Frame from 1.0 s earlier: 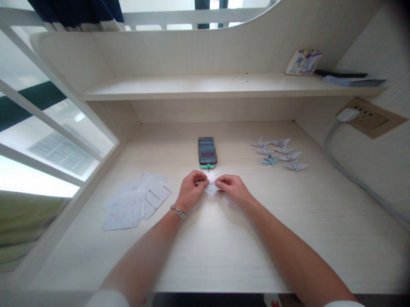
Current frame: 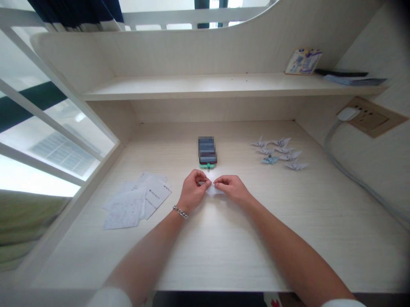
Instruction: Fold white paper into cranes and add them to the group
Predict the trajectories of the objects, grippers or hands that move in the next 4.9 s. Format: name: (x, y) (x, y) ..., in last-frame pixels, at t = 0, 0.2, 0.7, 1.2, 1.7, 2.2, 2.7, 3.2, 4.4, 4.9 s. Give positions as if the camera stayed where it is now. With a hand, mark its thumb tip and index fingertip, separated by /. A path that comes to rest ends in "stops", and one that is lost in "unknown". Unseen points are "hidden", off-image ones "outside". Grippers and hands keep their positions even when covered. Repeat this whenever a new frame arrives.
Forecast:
white folded origami paper: (213, 188) (213, 188) (212, 185) (215, 189) (214, 192) (215, 189) (215, 188) (216, 178) (213, 181) (213, 184)
left hand: (211, 183)/(206, 179) (211, 182)/(204, 178) (210, 179)/(204, 177) (213, 186)/(214, 185) (212, 190)/(216, 190) (213, 186)/(213, 187) (213, 185)/(213, 186) (211, 180)/(211, 181) (212, 184)/(211, 178) (214, 186)/(213, 183)
right hand: (216, 186)/(214, 187) (217, 186)/(213, 186) (217, 180)/(215, 181) (217, 184)/(216, 186) (217, 186)/(216, 188) (218, 182)/(216, 183) (217, 182)/(216, 183) (215, 183)/(214, 179) (216, 182)/(214, 178) (216, 185)/(213, 183)

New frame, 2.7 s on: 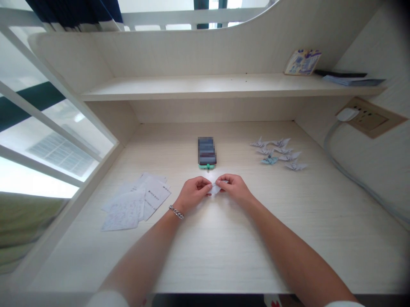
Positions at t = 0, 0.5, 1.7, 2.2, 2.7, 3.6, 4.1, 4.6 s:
white folded origami paper: (215, 188) (215, 178) (213, 181) (213, 185) stops
left hand: (213, 186)/(213, 187) (211, 181)/(211, 182) (212, 185)/(211, 179) (213, 187)/(212, 183) (213, 186)/(213, 184) (212, 187)/(213, 185) (212, 184)/(212, 182) (212, 184)/(211, 181)

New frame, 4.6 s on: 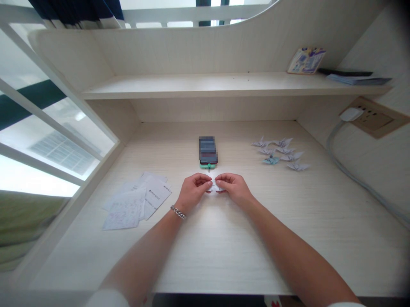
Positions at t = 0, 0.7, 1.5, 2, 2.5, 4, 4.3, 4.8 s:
white folded origami paper: (214, 187) (214, 187) (214, 187) (214, 189) (214, 188) (211, 180) (216, 178) (215, 182)

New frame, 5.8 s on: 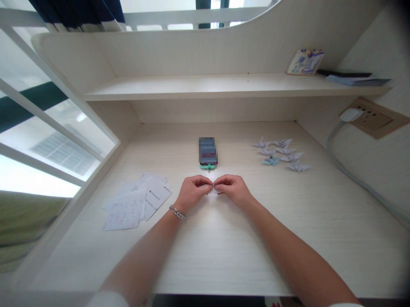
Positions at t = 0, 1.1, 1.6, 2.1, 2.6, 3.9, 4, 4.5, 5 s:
right hand: (216, 188)/(214, 184) (217, 185)/(212, 184) (216, 186)/(213, 186) (216, 186)/(213, 187) (218, 182)/(215, 183) (221, 187)/(214, 187) (217, 188)/(214, 188) stops

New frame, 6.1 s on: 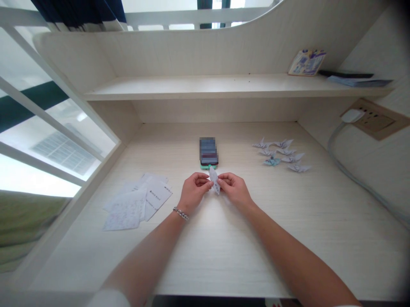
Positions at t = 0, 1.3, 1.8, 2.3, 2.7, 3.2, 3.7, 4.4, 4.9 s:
left hand: (214, 184)/(209, 179) (214, 183)/(212, 181) (214, 182)/(214, 182) (214, 182)/(215, 182) (214, 182)/(214, 181) (213, 182)/(214, 181) (214, 182)/(214, 181) (216, 184)/(218, 183) (214, 184)/(219, 179)

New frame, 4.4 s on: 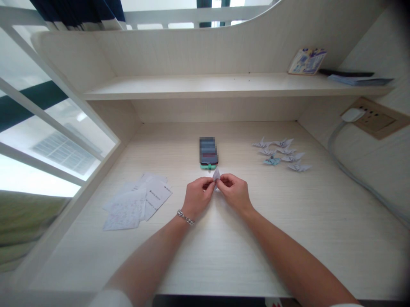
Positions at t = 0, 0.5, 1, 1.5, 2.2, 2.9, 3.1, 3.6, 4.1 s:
white folded origami paper: (216, 177) (216, 175) (219, 174) (217, 176) (214, 178) (213, 185) (213, 186) (214, 190) (215, 191)

